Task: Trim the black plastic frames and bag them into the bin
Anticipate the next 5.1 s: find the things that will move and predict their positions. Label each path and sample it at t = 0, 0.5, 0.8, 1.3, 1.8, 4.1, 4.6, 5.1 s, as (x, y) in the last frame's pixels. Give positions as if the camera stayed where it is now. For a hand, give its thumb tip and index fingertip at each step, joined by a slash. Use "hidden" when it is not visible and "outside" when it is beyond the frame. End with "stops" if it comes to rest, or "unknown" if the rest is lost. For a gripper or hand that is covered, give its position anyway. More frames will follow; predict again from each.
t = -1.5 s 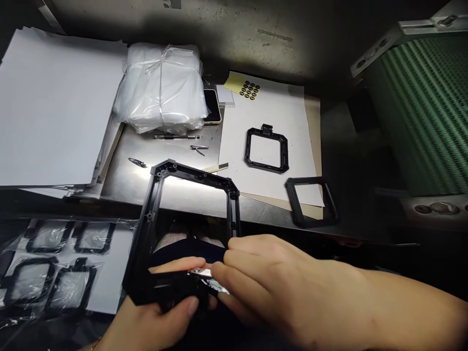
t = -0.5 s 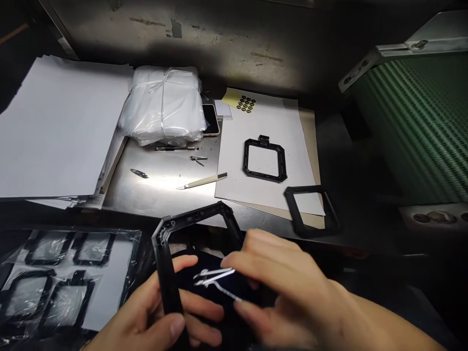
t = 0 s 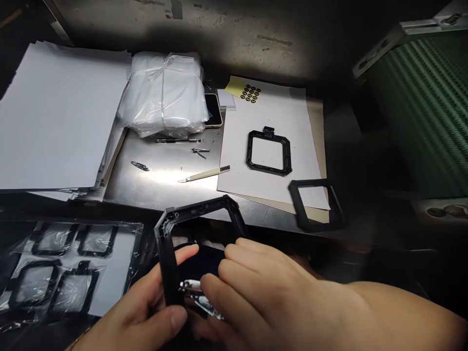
black plastic frame: (207, 271) (211, 272) (212, 272) (216, 273) (219, 272) hidden hidden (209, 243)
silver nail clipper: (200, 297) (201, 296) (213, 269) (215, 302) (212, 297) (210, 280) (208, 276) (276, 184)
left hand: (189, 300)/(198, 249) (189, 308)/(198, 251) (191, 304)/(205, 252) (201, 306)/(204, 252) (201, 309)/(206, 251) unknown
right hand: (204, 312)/(219, 310) (220, 308)/(216, 317) (228, 288)/(219, 281) (207, 316)/(220, 293) (225, 302)/(234, 316) (214, 297)/(232, 292) (225, 300)/(234, 307) (280, 195)/(270, 186)

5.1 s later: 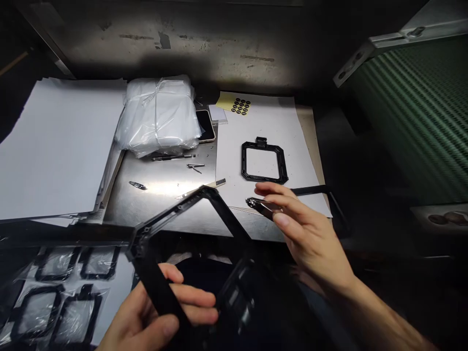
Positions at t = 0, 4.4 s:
silver nail clipper: (262, 207) (213, 318)
right hand: (266, 218)/(256, 209) (220, 322)/(239, 338)

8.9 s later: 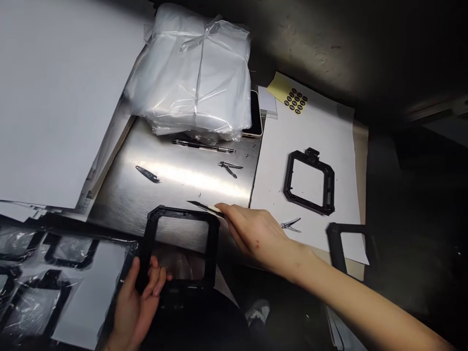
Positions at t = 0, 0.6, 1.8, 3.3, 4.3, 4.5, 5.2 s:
black plastic frame: (179, 253) (176, 250) (171, 249) stops
craft knife with cream handle: (219, 214) (232, 206) (227, 220) (229, 218) (231, 217) (229, 216) (227, 216)
left hand: (144, 256)/(157, 262) (142, 251)/(147, 280) (140, 246)/(147, 262) (139, 248)/(146, 269) (139, 247)/(144, 275) (139, 247)/(147, 268) (137, 249)/(148, 265)
right hand: (230, 220)/(216, 209) (247, 216)/(229, 203) (232, 222)/(221, 223) (232, 219)/(236, 229) (244, 223)/(228, 221) (244, 220)/(222, 216) (239, 216)/(224, 218)

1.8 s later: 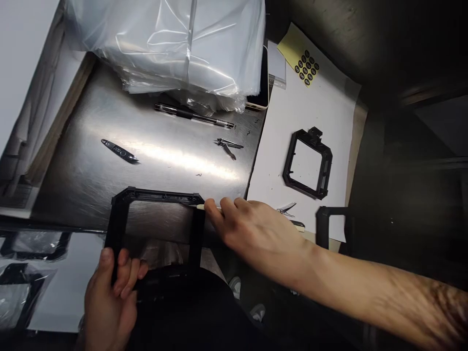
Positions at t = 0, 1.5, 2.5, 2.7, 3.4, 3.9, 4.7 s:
left hand: (114, 245)/(124, 263) (112, 247)/(123, 272) (112, 246)/(120, 280) (113, 247)/(125, 271) stops
right hand: (231, 213)/(216, 212) (231, 208)/(234, 220) (244, 213)/(224, 210) (244, 209)/(218, 204) (240, 206)/(219, 207) (226, 214)/(223, 219) (213, 215)/(226, 227)

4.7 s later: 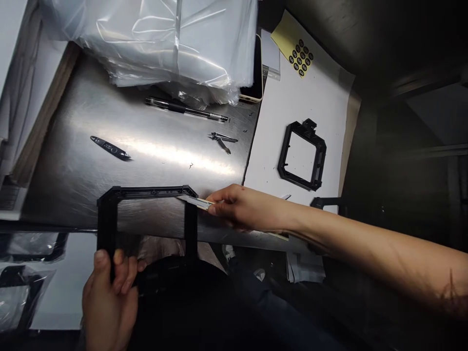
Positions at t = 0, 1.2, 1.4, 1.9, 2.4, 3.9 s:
right hand: (208, 210)/(221, 221) (232, 227)/(202, 195) (226, 226)/(203, 197) (227, 226)/(203, 197) (227, 227)/(203, 196) (215, 227)/(200, 198)

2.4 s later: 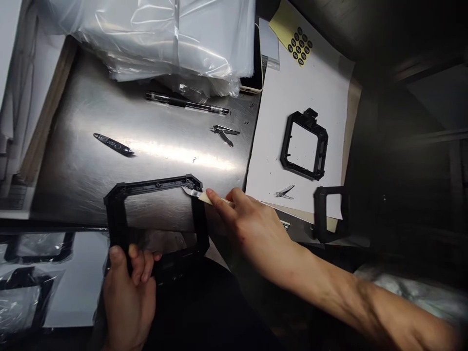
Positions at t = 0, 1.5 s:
right hand: (233, 218)/(208, 189) (221, 219)/(205, 191)

